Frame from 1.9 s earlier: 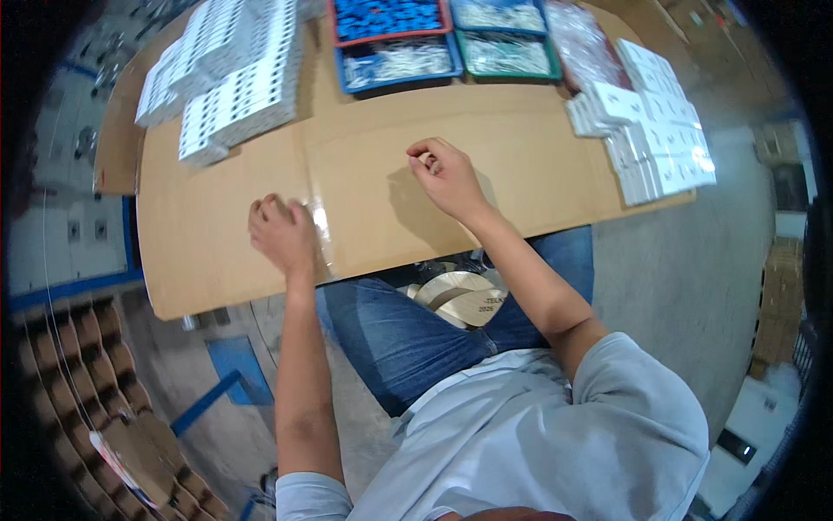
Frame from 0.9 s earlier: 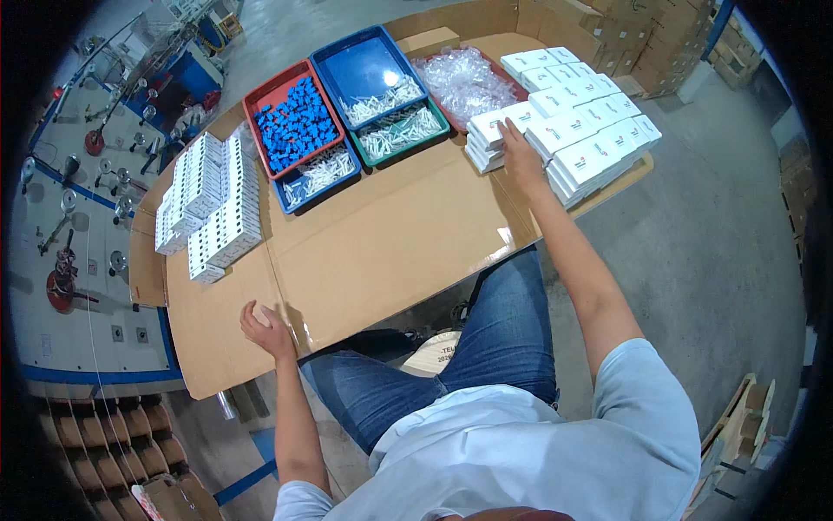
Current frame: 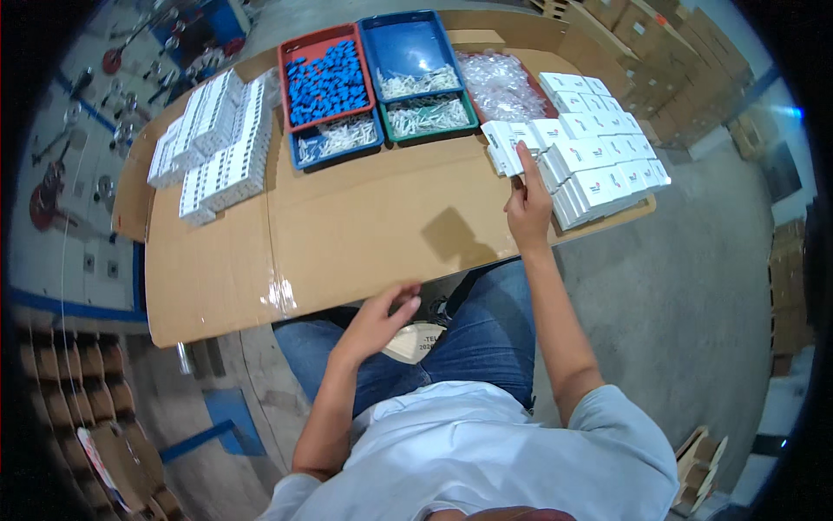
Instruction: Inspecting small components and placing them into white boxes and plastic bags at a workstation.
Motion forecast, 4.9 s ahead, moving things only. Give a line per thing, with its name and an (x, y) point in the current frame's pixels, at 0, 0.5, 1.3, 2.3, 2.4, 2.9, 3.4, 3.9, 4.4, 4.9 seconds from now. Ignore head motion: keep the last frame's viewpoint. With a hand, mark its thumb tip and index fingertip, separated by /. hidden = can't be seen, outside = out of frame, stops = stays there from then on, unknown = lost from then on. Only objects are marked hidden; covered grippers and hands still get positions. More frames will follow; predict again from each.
white plastic router casing: (512, 145) (448, 246) (400, 258) (388, 264) (386, 265) (391, 262) (389, 277) (394, 278) (395, 279) (401, 278)
left hand: (415, 304)/(417, 287) (468, 286)/(425, 213) (380, 240)/(399, 231) (434, 280)/(376, 225) (435, 284)/(377, 226) (387, 263)/(371, 226) (376, 254)/(411, 249) (381, 261)/(411, 250) (382, 262)/(413, 251) (398, 270)/(417, 266)
right hand: (519, 183)/(520, 147) (441, 263)/(451, 233) (414, 274)/(426, 249) (436, 257)/(416, 226) (431, 263)/(408, 237) (416, 267)/(406, 235) (392, 311)/(387, 248) (394, 309)/(387, 254) (397, 308)/(388, 255) (401, 314)/(395, 245)

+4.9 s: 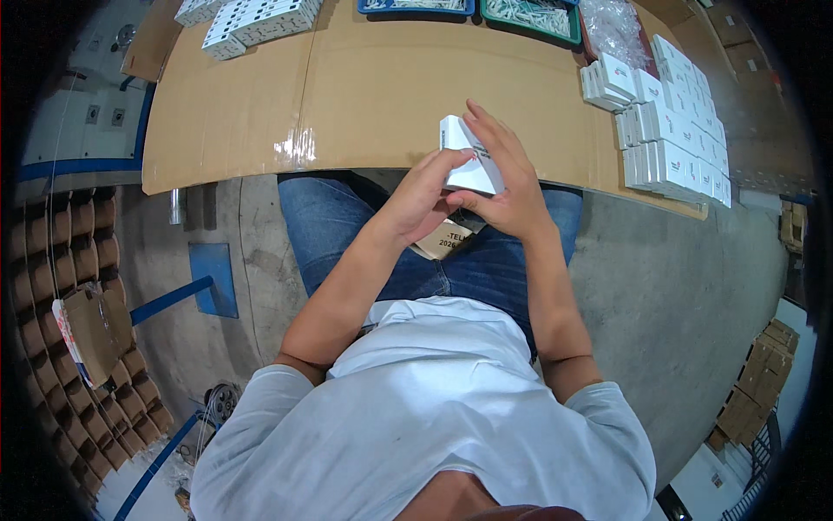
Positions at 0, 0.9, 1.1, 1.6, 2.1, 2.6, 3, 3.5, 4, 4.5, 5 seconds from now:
white plastic router casing: (470, 155) (466, 167) (445, 172) (420, 180) (447, 146) (455, 154) (467, 162) (476, 168) (456, 163) (441, 163) (470, 180)
left hand: (459, 148)/(478, 152) (436, 134)/(474, 152) (420, 137)/(438, 149) (384, 132)/(399, 159) (431, 130)/(458, 140) (440, 144)/(476, 148) (454, 162)/(488, 154) (459, 170)/(492, 161) (418, 149)/(472, 137) (410, 144)/(463, 131) (419, 127)/(488, 169)
right hand: (448, 199)/(468, 116) (467, 178)/(467, 155) (446, 190)/(450, 164) (418, 197)/(423, 168) (442, 175)/(458, 128) (438, 201)/(456, 129) (449, 224)/(464, 132) (467, 226)/(471, 140) (482, 206)/(461, 123) (460, 202)/(439, 130) (469, 196)/(469, 147)

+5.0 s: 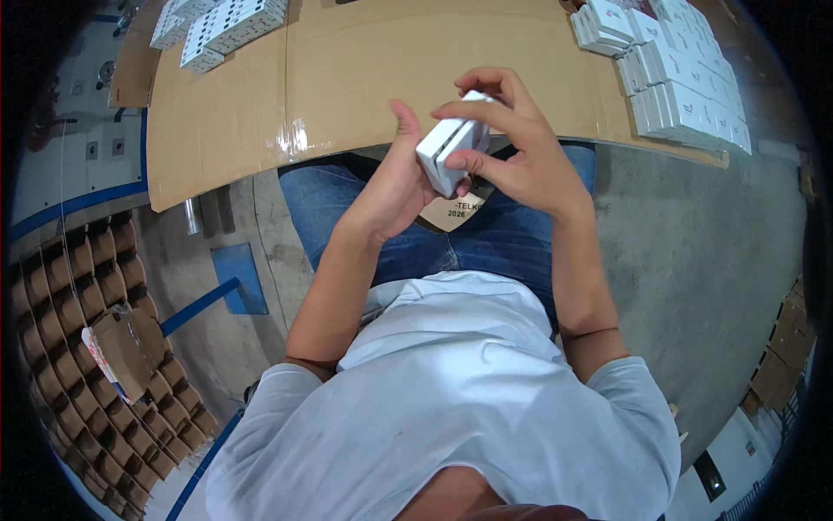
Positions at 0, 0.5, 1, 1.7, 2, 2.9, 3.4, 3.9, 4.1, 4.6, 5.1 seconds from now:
white plastic router casing: (453, 145) (461, 155) (451, 153) (433, 146) (433, 162) (420, 105) (426, 120) stops
left hand: (388, 99)/(477, 131) (462, 168)/(456, 153) (447, 161)/(449, 149) (404, 111)/(437, 113) (423, 122)/(459, 133) (378, 96)/(439, 92) (410, 102)/(438, 97) (414, 111)/(435, 92) (419, 112)/(434, 93) (419, 116)/(434, 93) (424, 119)/(437, 97)
right hand: (454, 162)/(442, 109) (462, 155)/(466, 134) (461, 153)/(462, 137) (442, 182)/(445, 88) (433, 178)/(439, 106) (451, 135)/(445, 98) (424, 174)/(418, 89) (431, 183)/(413, 88) (438, 175)/(415, 90) (444, 168)/(417, 95) (447, 165)/(420, 96)

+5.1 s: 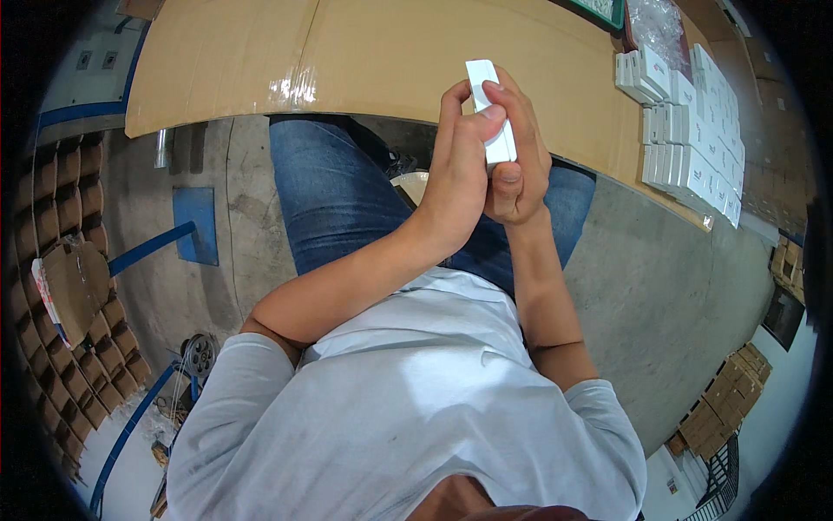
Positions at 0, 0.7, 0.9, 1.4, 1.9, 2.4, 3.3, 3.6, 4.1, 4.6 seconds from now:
white plastic router casing: (492, 112) (494, 113) (492, 115) (490, 110) (466, 119) (465, 120) (466, 110) stops
left hand: (487, 109)/(492, 90) (483, 107)/(499, 86) (479, 109)/(500, 90) (481, 107)/(491, 84) (483, 137)/(454, 62) (445, 84)/(490, 104) (454, 107)/(488, 112) stops
right hand: (504, 167)/(489, 84) (509, 177)/(489, 82) (507, 173)/(485, 86) (510, 169)/(488, 76) (485, 105)/(473, 63) (450, 144)/(463, 84) (460, 143)/(461, 90) (462, 147)/(460, 90) (465, 147)/(456, 89) (470, 144)/(460, 90)

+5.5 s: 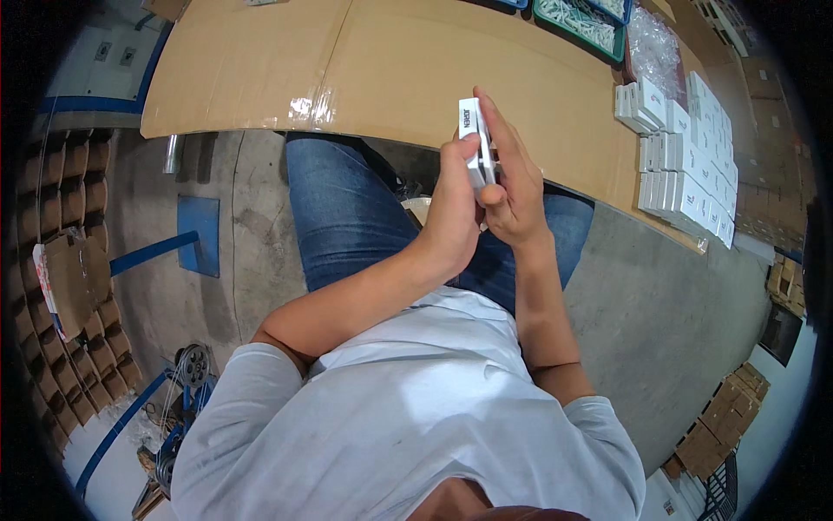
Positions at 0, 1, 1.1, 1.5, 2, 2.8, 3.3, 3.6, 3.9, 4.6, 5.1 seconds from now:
white plastic router casing: (476, 143) (401, 159) (404, 164) (403, 171) (390, 161) (459, 123) (482, 115) (481, 119) (486, 120) (490, 122) (455, 119)
left hand: (461, 134)/(498, 139) (317, 139)/(422, 133) (317, 141)/(423, 138) (323, 159)/(399, 119) (463, 173)/(346, 112) (446, 95)/(476, 112) (468, 107)/(488, 104) (463, 116)/(483, 110) (471, 116)/(488, 112) (469, 120)/(485, 117) (436, 100)/(473, 104)
right hand: (492, 189)/(479, 108) (488, 150)/(504, 174) (490, 149)/(505, 173) (496, 146)/(508, 171) (485, 151)/(499, 174) (464, 170)/(473, 86) (485, 172)/(488, 87) (488, 170)/(484, 91) (500, 168)/(488, 91) (515, 169)/(492, 92) (498, 153)/(467, 84)

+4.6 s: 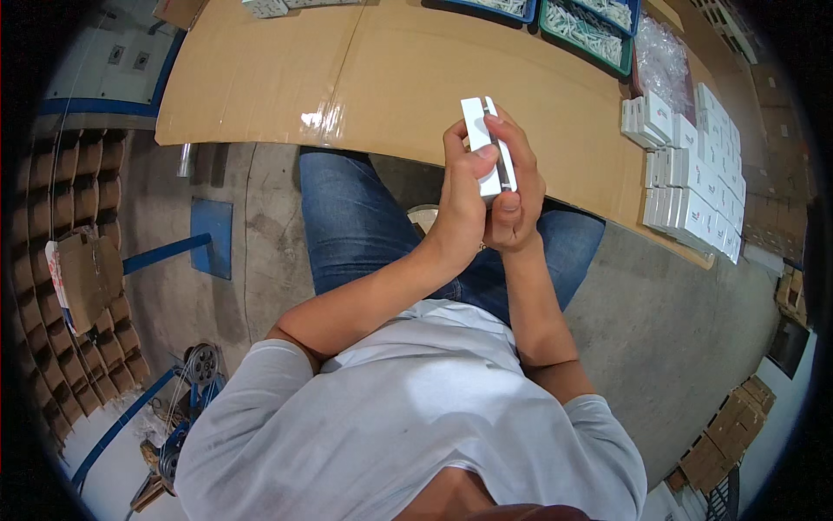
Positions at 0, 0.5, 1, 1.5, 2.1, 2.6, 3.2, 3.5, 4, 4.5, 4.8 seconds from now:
white plastic router casing: (489, 147) (456, 143) (455, 143) (463, 145) (473, 127) (499, 161) (515, 150) (504, 166) (494, 155) (500, 148) (507, 154)
left hand: (470, 144)/(487, 139) (438, 124)/(476, 126) (417, 102)/(466, 120) (423, 106)/(476, 129) (458, 123)/(479, 115) (500, 204)/(494, 100) (512, 211)/(484, 80) (507, 261)/(495, 102) (478, 123)/(511, 141) (485, 135)/(518, 147) (497, 133)/(524, 145)
right hand: (509, 197)/(492, 118) (494, 180)/(468, 108) (496, 136)/(470, 131) (508, 135)/(478, 135) (545, 144)/(495, 130) (547, 160)/(518, 131) (510, 192)/(522, 104) (514, 186)/(505, 108) (461, 206)/(491, 118) (480, 197)/(499, 116) (487, 206)/(507, 120)

